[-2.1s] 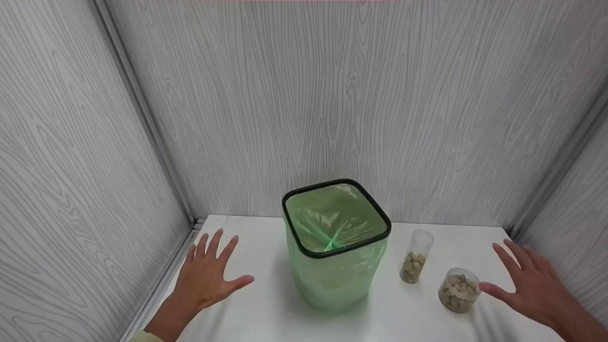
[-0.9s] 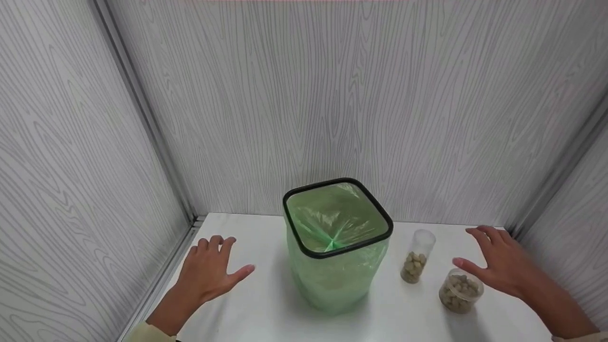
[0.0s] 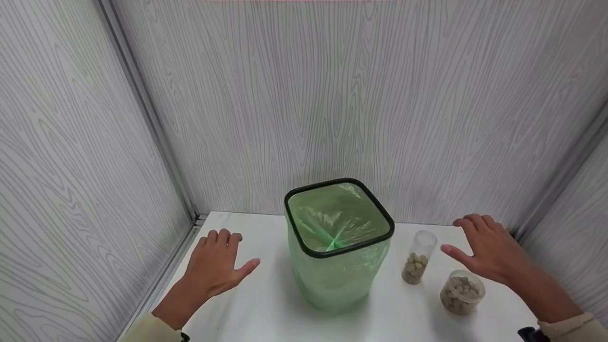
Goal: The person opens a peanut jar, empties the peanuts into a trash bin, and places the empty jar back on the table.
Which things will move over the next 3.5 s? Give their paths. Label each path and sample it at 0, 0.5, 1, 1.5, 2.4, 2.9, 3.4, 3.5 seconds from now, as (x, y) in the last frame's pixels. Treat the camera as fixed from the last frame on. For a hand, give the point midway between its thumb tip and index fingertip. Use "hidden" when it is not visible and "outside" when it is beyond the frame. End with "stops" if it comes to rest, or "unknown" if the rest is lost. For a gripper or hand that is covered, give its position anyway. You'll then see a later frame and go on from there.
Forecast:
left hand: (243, 246) (249, 247) (259, 246) (266, 241) (279, 231) (286, 227) stops
right hand: (445, 232) (437, 224) (420, 216) (408, 208) (387, 203) (378, 202) (373, 197) (372, 196)

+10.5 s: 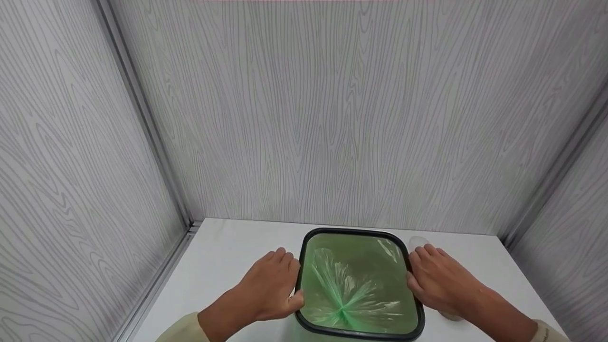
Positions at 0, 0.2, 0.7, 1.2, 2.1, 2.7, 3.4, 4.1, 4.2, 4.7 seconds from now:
right hand: (408, 269) (408, 268) (404, 269) (403, 263) (414, 248) (417, 250) (417, 247) (408, 253) (408, 254) (410, 260)

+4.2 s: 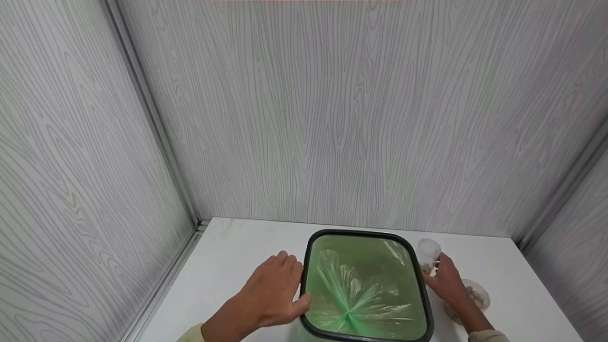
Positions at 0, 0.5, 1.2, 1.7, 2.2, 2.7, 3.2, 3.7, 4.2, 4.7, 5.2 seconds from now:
tall clear peanut jar: (427, 263) (427, 263) (427, 263) (426, 263) (425, 257) (428, 254) (438, 256) (446, 254) (449, 255) stops
translucent round jar lid: (428, 247) (428, 247) (429, 248) (429, 247) (428, 236) (430, 228) (439, 226) (446, 222) stops
right hand: (417, 256) (419, 263) (419, 262) (421, 261) (419, 255) (421, 250) (431, 247) (438, 243) (439, 242) (438, 244) (442, 246)

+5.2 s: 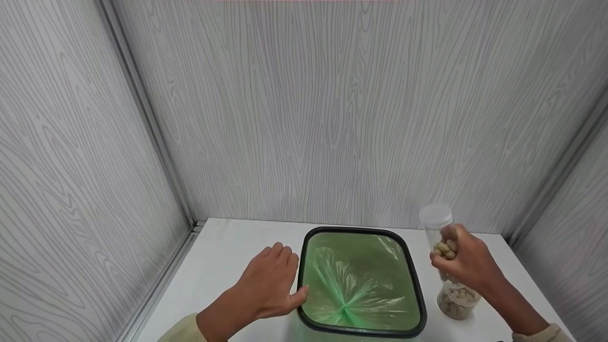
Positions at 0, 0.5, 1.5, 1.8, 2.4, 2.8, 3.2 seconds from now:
tall clear peanut jar: (442, 244) (440, 242) (430, 240) (426, 239) (418, 239) (413, 240) (404, 244)
translucent round jar lid: (436, 214) (433, 214) (415, 215) (411, 214) (400, 218) (392, 222) (380, 229)
left hand: (294, 274) (293, 269) (304, 253) (309, 249) (320, 242) (331, 238) (339, 234)
right hand: (434, 241) (434, 241) (422, 237) (418, 235) (412, 237) (407, 237) (399, 239)

